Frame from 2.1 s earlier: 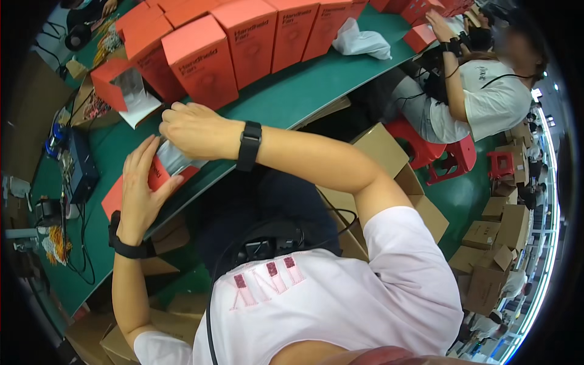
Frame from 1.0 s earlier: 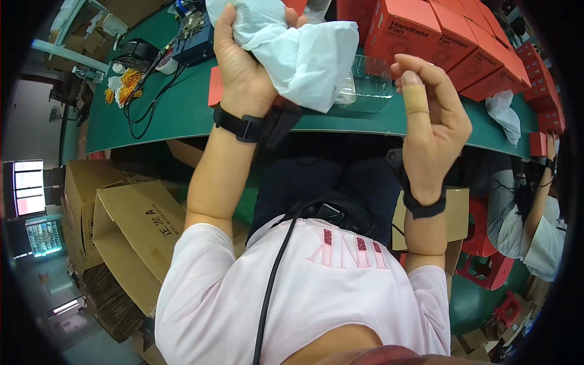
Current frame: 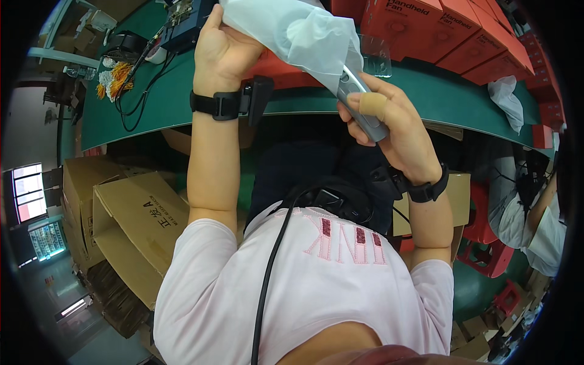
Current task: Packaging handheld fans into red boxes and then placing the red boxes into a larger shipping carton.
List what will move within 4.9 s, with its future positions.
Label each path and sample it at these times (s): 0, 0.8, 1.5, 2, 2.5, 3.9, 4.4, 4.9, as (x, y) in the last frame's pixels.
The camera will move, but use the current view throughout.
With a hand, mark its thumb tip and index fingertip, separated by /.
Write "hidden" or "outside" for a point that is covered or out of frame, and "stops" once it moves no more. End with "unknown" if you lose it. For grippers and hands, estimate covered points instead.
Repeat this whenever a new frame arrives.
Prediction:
red Handheld Fan box: (269, 69) (269, 69) (269, 69) (269, 69) (269, 69) (252, 67) stops
gray handheld fan in a white sleeve: (319, 50) (329, 57) (337, 46) (364, 47) (360, 41) (341, 61) (329, 56) (340, 55)
left hand: (209, 5)/outside outside outside (347, 29)/(369, 30) (378, 42)/(390, 37) (307, 87)/(297, 20) (310, 85)/(299, 17) (302, 83)/(298, 22)
right hand: (353, 98)/(330, 89) (365, 103)/(334, 88) (365, 111)/(364, 59) (403, 89)/(417, 58) (380, 102)/(400, 72) (368, 73)/(348, 45) (336, 36)/(331, 16) (389, 55)/(398, 38)

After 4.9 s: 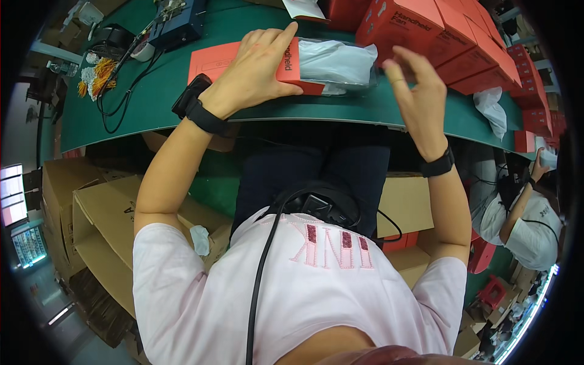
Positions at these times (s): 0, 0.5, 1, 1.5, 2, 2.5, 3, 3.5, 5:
red Handheld Fan box: (245, 68) (313, 38) (296, 42) (252, 38) (267, 45) (335, 17) (345, 16) (347, 27) (347, 27)
red Handheld Fan box: (308, 9) (308, 9) (308, 9) (308, 9) (308, 9) outside outside (232, 75) (248, 75)
gray handheld fan in a white sleeve: (336, 62) outside (292, 30) hidden hidden hidden hidden hidden hidden
clear plastic tray: (339, 73) (396, 11) (289, 27) hidden hidden hidden hidden hidden hidden
clear plastic tray: hidden hidden hidden hidden hidden hidden outside (284, 90) (323, 77)
left hand: (295, 88)/(296, 26) (369, 55)/outside (320, 59)/outside (315, 63)/(223, 18) (314, 94)/(251, 37) outside outside (270, 129)/(264, 80) (263, 105)/(271, 45)
right hand: (385, 64)/(394, 49) (381, 58)/outside (341, 24)/outside (269, 54)/(244, 20) (266, 61)/outside (362, 9)/outside (363, 18)/outside (284, 95)/(295, 83) (361, 86)/(353, 71)

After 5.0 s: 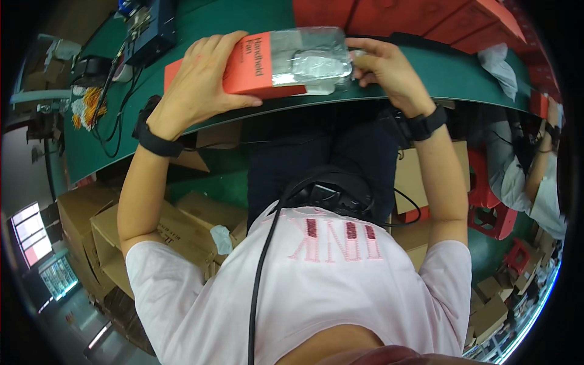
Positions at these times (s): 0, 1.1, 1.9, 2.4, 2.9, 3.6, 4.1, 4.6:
red Handheld Fan box: (228, 71) (222, 72) (222, 72) (222, 72) (222, 72) (222, 72) (221, 85) (218, 82)
handheld fan in a white sleeve: (498, 68) (484, 57) (458, 109) (450, 81) (431, 228) (371, 175) (317, 73) (314, 58)
clear plastic tray: (308, 57) (310, 55) (310, 55) (310, 55) (310, 55) (310, 55) (310, 55) (311, 70)
left hand: (252, 99)/(246, 34) (375, 214)/(400, 176) (457, 105)/(457, 73) (429, 21)/(446, 40) (396, 192)/(414, 187) (368, 151)/(360, 82) (275, 100)/(270, 30) (266, 102)/(263, 39)
right hand: (354, 59)/(344, 43) (490, 78)/(491, 58) unknown

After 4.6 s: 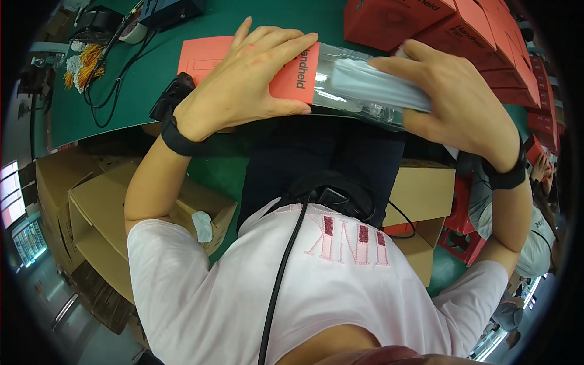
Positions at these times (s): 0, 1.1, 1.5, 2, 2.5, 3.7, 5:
red Handheld Fan box: (251, 68) (255, 66) (261, 55) (300, 44) (275, 17) (245, 17) (514, 123)
handheld fan in a white sleeve: (379, 85) (362, 82) (365, 71) outside hidden hidden hidden
clear plastic tray: (356, 87) (359, 85) (360, 71) outside outside hidden hidden
left hand: (298, 103)/(315, 38) (340, 106)/(373, 49) (344, 96)/(386, 42) (291, 12)/outside (280, 29)/outside (305, 65)/(214, 7) (450, 90)/(437, 48)
right hand: (417, 106)/(382, 60) (389, 76)/(369, 84) (401, 68)/(371, 60) unknown

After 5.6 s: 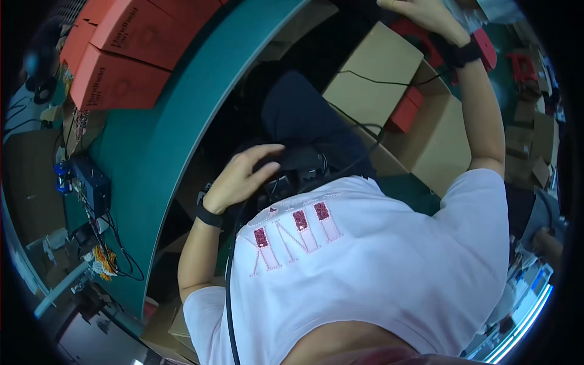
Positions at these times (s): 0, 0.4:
left hand: (274, 164)/(278, 144) (133, 248)/(118, 163)

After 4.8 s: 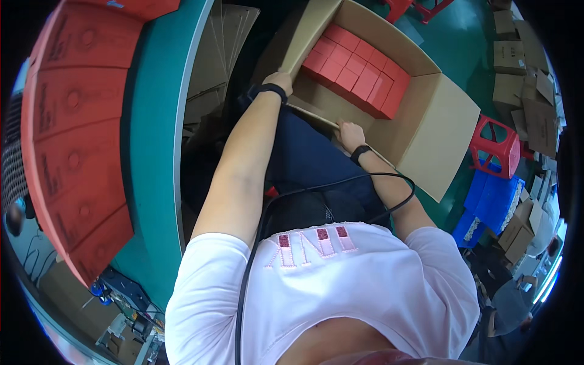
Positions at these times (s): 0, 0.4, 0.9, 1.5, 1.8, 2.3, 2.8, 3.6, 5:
large open cardboard shipping carton: (360, 82) (352, 81) (357, 82) (355, 83) (353, 93) stops
row of red fan boxes: (349, 82) (349, 82) (349, 82) (349, 82) (349, 82) (349, 82) (342, 81) (342, 95) (342, 99)
left hand: (286, 86)/(280, 76) (253, 96)/(244, 78) (243, 117)/(238, 97) (284, 86)/(279, 73) (327, 99)/(320, 82) (343, 55)/(331, 56) (304, 59)/(283, 57) (315, 74)/(282, 74) (312, 83)/(283, 96)
right hand: (333, 131)/(339, 126) (357, 153)/(362, 147) (384, 143)/(385, 143) (391, 152)/(393, 152) (388, 162)/(394, 153) (439, 93)/(434, 96) (384, 78)/(388, 88) (379, 97)/(393, 109) (379, 106)/(369, 124)

